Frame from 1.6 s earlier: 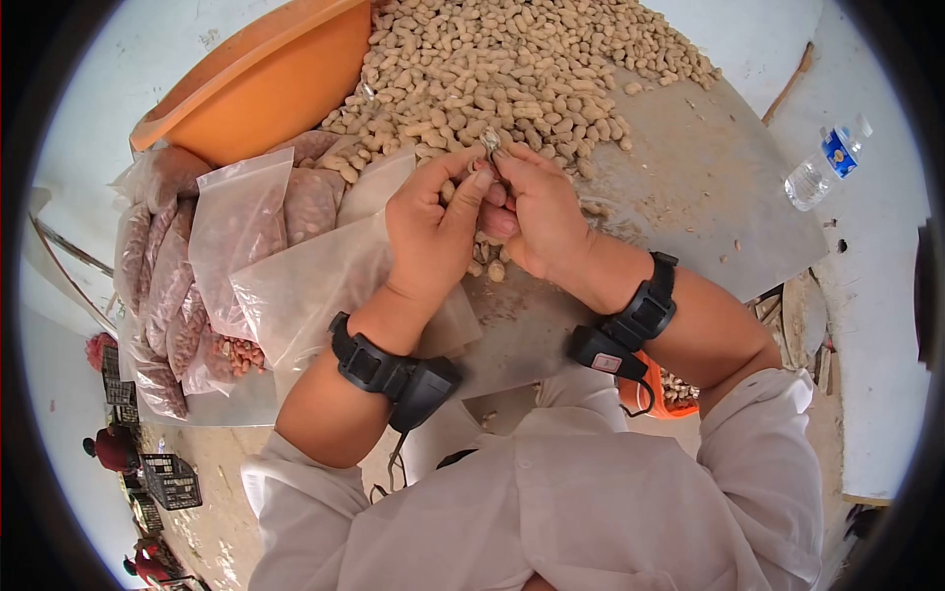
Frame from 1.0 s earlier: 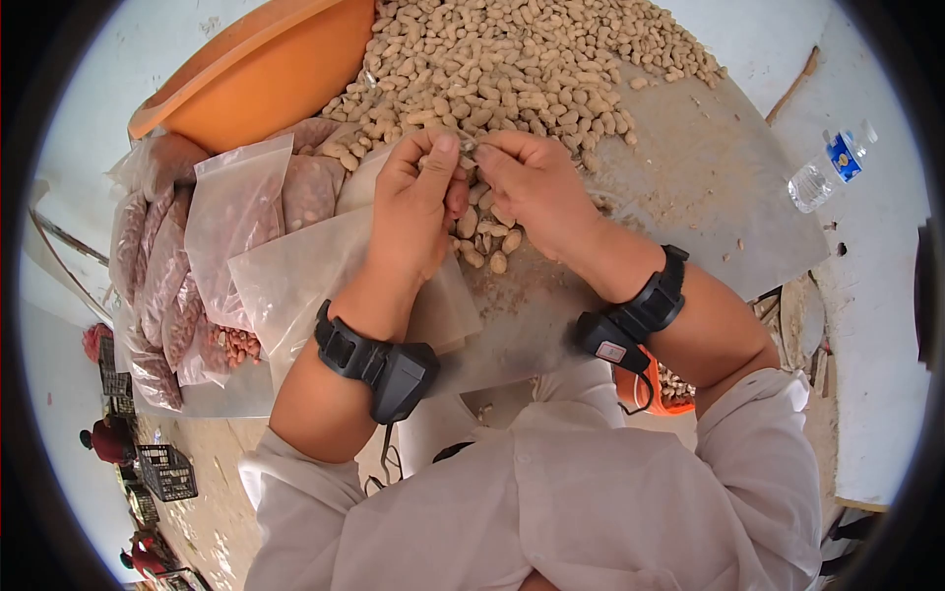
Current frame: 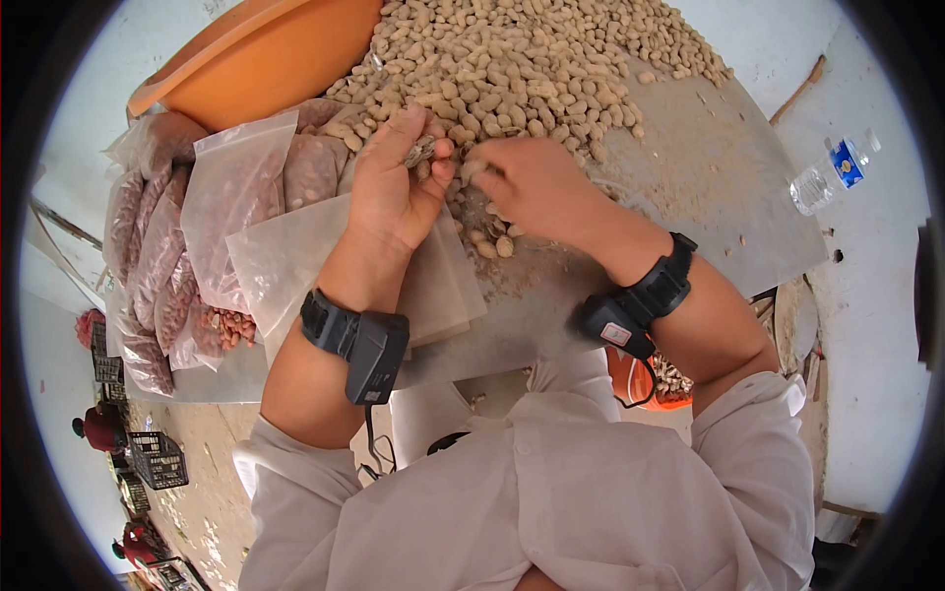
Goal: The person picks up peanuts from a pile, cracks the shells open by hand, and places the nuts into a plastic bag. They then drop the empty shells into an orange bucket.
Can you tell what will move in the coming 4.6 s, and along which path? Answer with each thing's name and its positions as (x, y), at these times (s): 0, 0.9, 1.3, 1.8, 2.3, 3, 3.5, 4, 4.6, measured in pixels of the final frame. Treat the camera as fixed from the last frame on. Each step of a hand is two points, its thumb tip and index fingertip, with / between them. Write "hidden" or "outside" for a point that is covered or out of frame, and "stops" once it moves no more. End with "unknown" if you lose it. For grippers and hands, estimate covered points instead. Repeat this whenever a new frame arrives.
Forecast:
handful of empty peanut shells: (421, 154) hidden hidden (457, 164) (449, 152) (321, 120) (301, 123) (304, 120) (315, 125)
peanut pod: (472, 171) (479, 125) (482, 129) (507, 117) (478, 129) hidden hidden hidden hidden
left hand: (414, 110)/(425, 121) (470, 126)/(475, 119) (471, 128)/(478, 131) (501, 152)/(500, 124) (494, 138)/(491, 116) (285, 100)/(311, 82) (263, 105)/(287, 85) (262, 107)/(289, 85) (291, 102)/(309, 84)
right hand: (478, 170)/(484, 166) (489, 137)/(477, 133) (487, 143)/(483, 143) (521, 116)/(514, 138) (500, 121)/(485, 128) (466, 211)/(460, 210) (422, 228)/(415, 230) (413, 225)/(420, 227) (420, 250)/(435, 253)

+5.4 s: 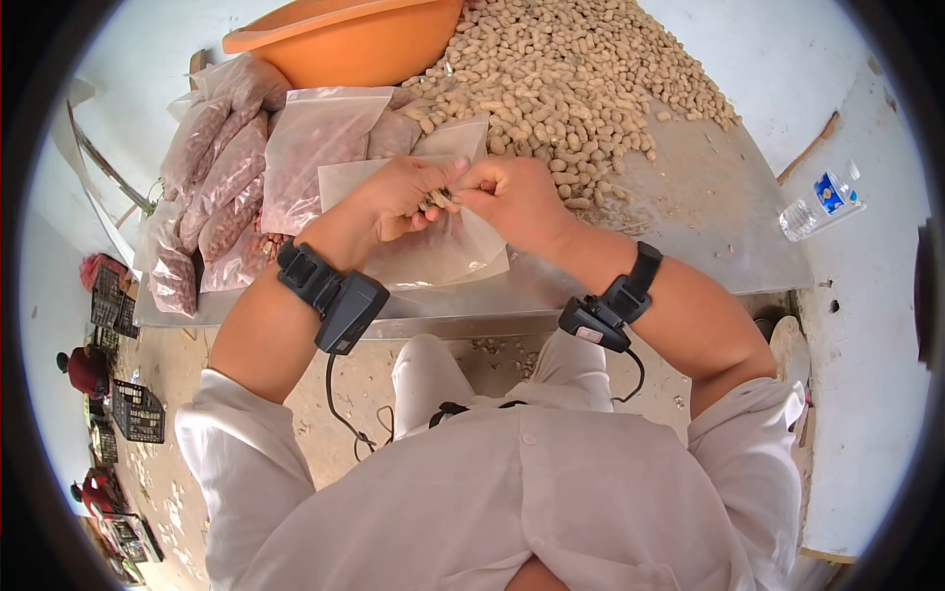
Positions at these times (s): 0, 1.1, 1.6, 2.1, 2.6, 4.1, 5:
clear plastic zip bag: (416, 239) (421, 239) (431, 232) (426, 235) (413, 230) (399, 195) (399, 195)
handful of empty peanut shells: (437, 199) (432, 209) (432, 200) (414, 195) (398, 186) (494, 128) (494, 121)
peanut pod: hidden hidden hidden hidden hidden (564, 90) (540, 118)
left hand: (461, 174)/(455, 188) (449, 186)/(451, 190) (445, 175)/(449, 183) (426, 170)/(427, 177) (409, 161)/(411, 171) (501, 106)/(506, 94) (524, 116)/(526, 108)
right hand: (462, 197)/(467, 194) (465, 181)/(474, 187) (457, 110)/(457, 121) (456, 134)/(449, 139) (474, 226)/(461, 216) (563, 91)/(556, 85) (546, 122)/(541, 118)

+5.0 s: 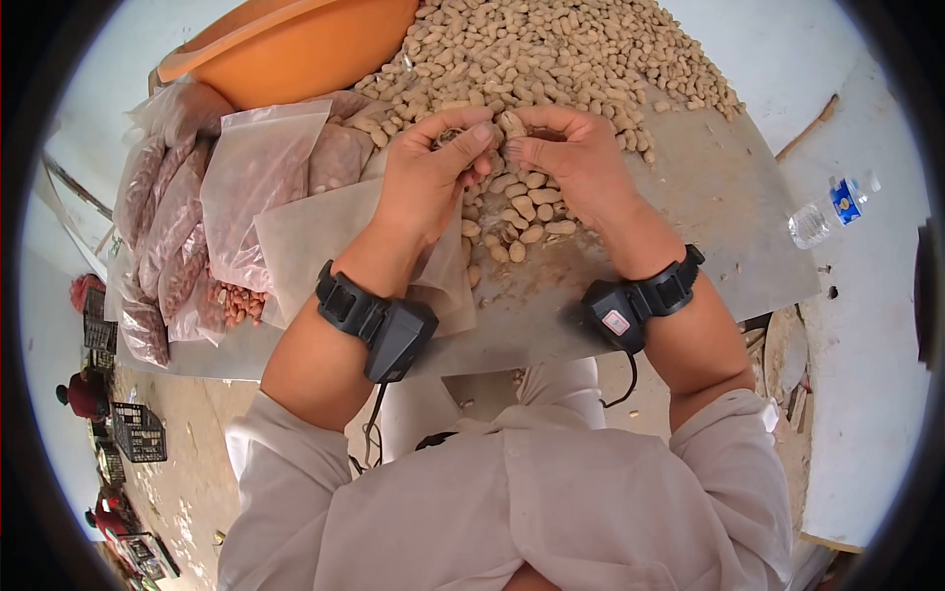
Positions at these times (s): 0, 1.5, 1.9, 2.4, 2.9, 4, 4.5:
handful of empty peanut shells: (447, 140) hidden (437, 143) (421, 140) (444, 152) (454, 149) (464, 153)
peanut pod: (509, 130) (521, 128) (445, 103) (423, 104) hidden hidden hidden
peanut pod: hidden hidden hidden hidden (522, 133) (500, 131) (517, 120)
left hand: (486, 131)/(491, 118) (503, 155)/(510, 138) (431, 104)/(437, 103) (406, 103)/(423, 82) (439, 127)/(450, 118) (497, 134)/(496, 133) (506, 139)/(510, 131)
right hand: (517, 136)/(511, 130) (529, 137)/(519, 123) (542, 173)/(529, 162) (531, 208)/(523, 197) (536, 112)/(518, 127) (510, 142)/(497, 137) (528, 130)/(514, 146)

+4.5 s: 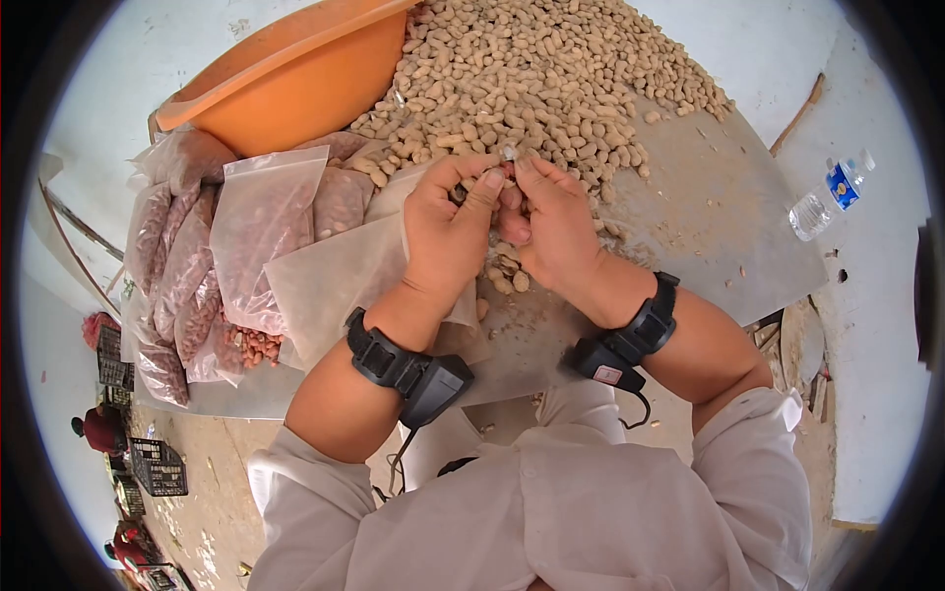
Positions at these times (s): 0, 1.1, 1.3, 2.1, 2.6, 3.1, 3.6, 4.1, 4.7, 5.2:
handful of empty peanut shells: (459, 192) (434, 197) (431, 193) (455, 182) (456, 185) (459, 184) (464, 184) (477, 188) (491, 203) (451, 184)
peanut pod: hidden hidden (520, 206) (494, 167) (489, 173) (495, 173) (502, 165) (514, 162) (528, 161) (527, 157)
left hand: (498, 175)/(501, 166) (426, 153)/(432, 164) (416, 155)/(425, 168) (488, 173)/(490, 162) (487, 175)/(493, 172) (487, 175)/(494, 173) (495, 174)/(497, 172) (510, 179)/(515, 177) (513, 199)/(518, 173) (521, 217)/(538, 195)
right hand: (518, 164)/(506, 181) (522, 209)/(519, 195) (531, 215)/(525, 199) (512, 173)/(502, 164) (499, 182)/(486, 191) (501, 181)/(496, 200) (514, 170)/(509, 188) (526, 162)/(515, 174) (528, 162)/(521, 182) (535, 154)/(521, 174)

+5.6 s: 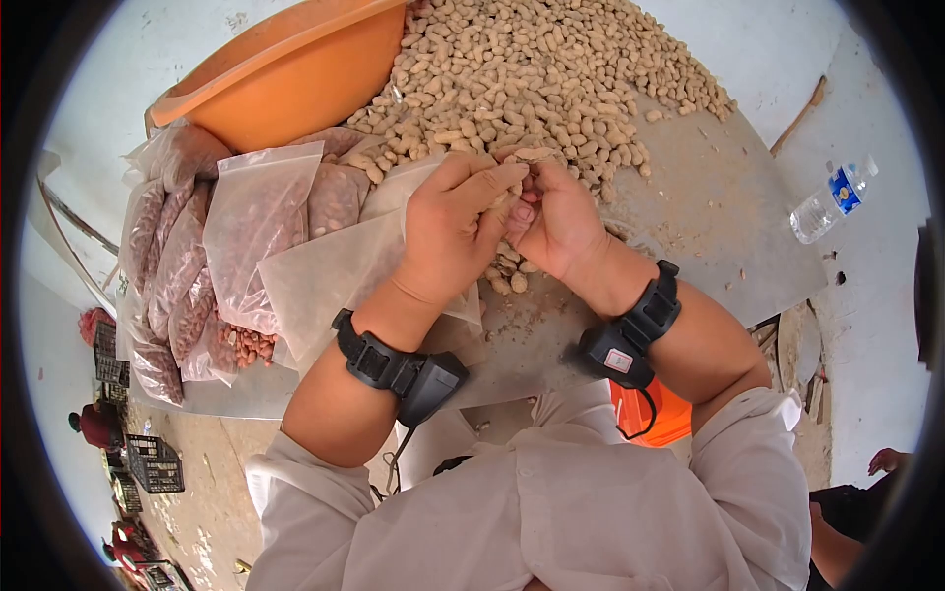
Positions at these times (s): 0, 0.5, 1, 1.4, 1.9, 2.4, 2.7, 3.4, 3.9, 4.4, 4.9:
clear plastic zip bag: (351, 273) (351, 273) (388, 301) (362, 289) stops
handful of empty peanut shells: (414, 168) (374, 152) (342, 155) (342, 155) (431, 185) (500, 207) (571, 252) (709, 391) hidden hidden hidden
left hand: (505, 201)/(519, 171) (364, 132)/(371, 132) (319, 137)/(333, 127) (316, 134)/(327, 132) (454, 175)/(456, 152) (525, 216)/(494, 121) (553, 269)/(526, 137) (522, 217)/(512, 142) (512, 208)/(514, 161) (505, 210)/(510, 173) (494, 184)/(485, 149)
right hand: (529, 153)/(516, 169) (474, 230)/(472, 234) (411, 224)/(417, 230) (389, 211)/(388, 206) (515, 129)/(461, 146) (502, 151)/(489, 153) (561, 221)/(561, 213) (728, 383)/(731, 378) (735, 328)/(725, 314) (556, 236)/(542, 226) (520, 166)/(523, 143)

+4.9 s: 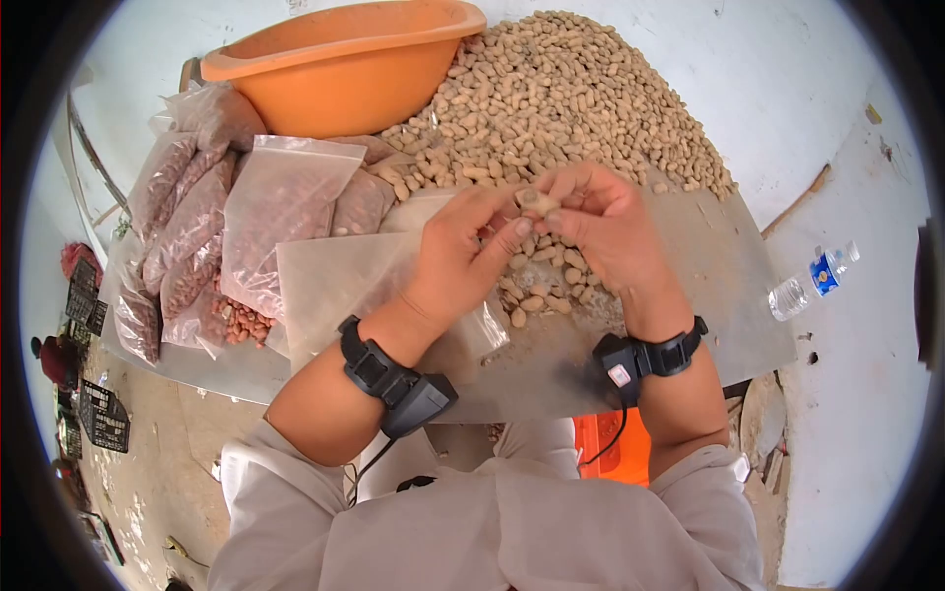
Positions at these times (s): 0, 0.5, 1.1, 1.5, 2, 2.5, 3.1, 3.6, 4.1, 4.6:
peanut pod: (534, 202) (531, 219) (526, 233) (525, 224) (531, 202) (531, 223) (458, 224) (485, 252) (470, 227) hidden
peanut pod: hidden hidden hidden hidden hidden hidden hidden hidden (579, 244) (554, 208)
left hand: (525, 226)/(523, 194) (531, 228)/(532, 210) (525, 229)/(519, 242) (523, 218)/(529, 232) (512, 210)/(517, 204) (524, 224)/(527, 210) (461, 183)/(475, 184) (496, 194)/(512, 212) (462, 173)/(498, 194) (530, 230)/(529, 205)
right hand: (552, 215)/(559, 197) (541, 237)/(540, 206) (531, 248)/(513, 222) (531, 243)/(516, 213) (546, 212)/(532, 200) (540, 220)/(534, 220) (549, 255)/(551, 249) (534, 237)/(537, 233) (585, 258)/(600, 250) (564, 205)/(562, 205)

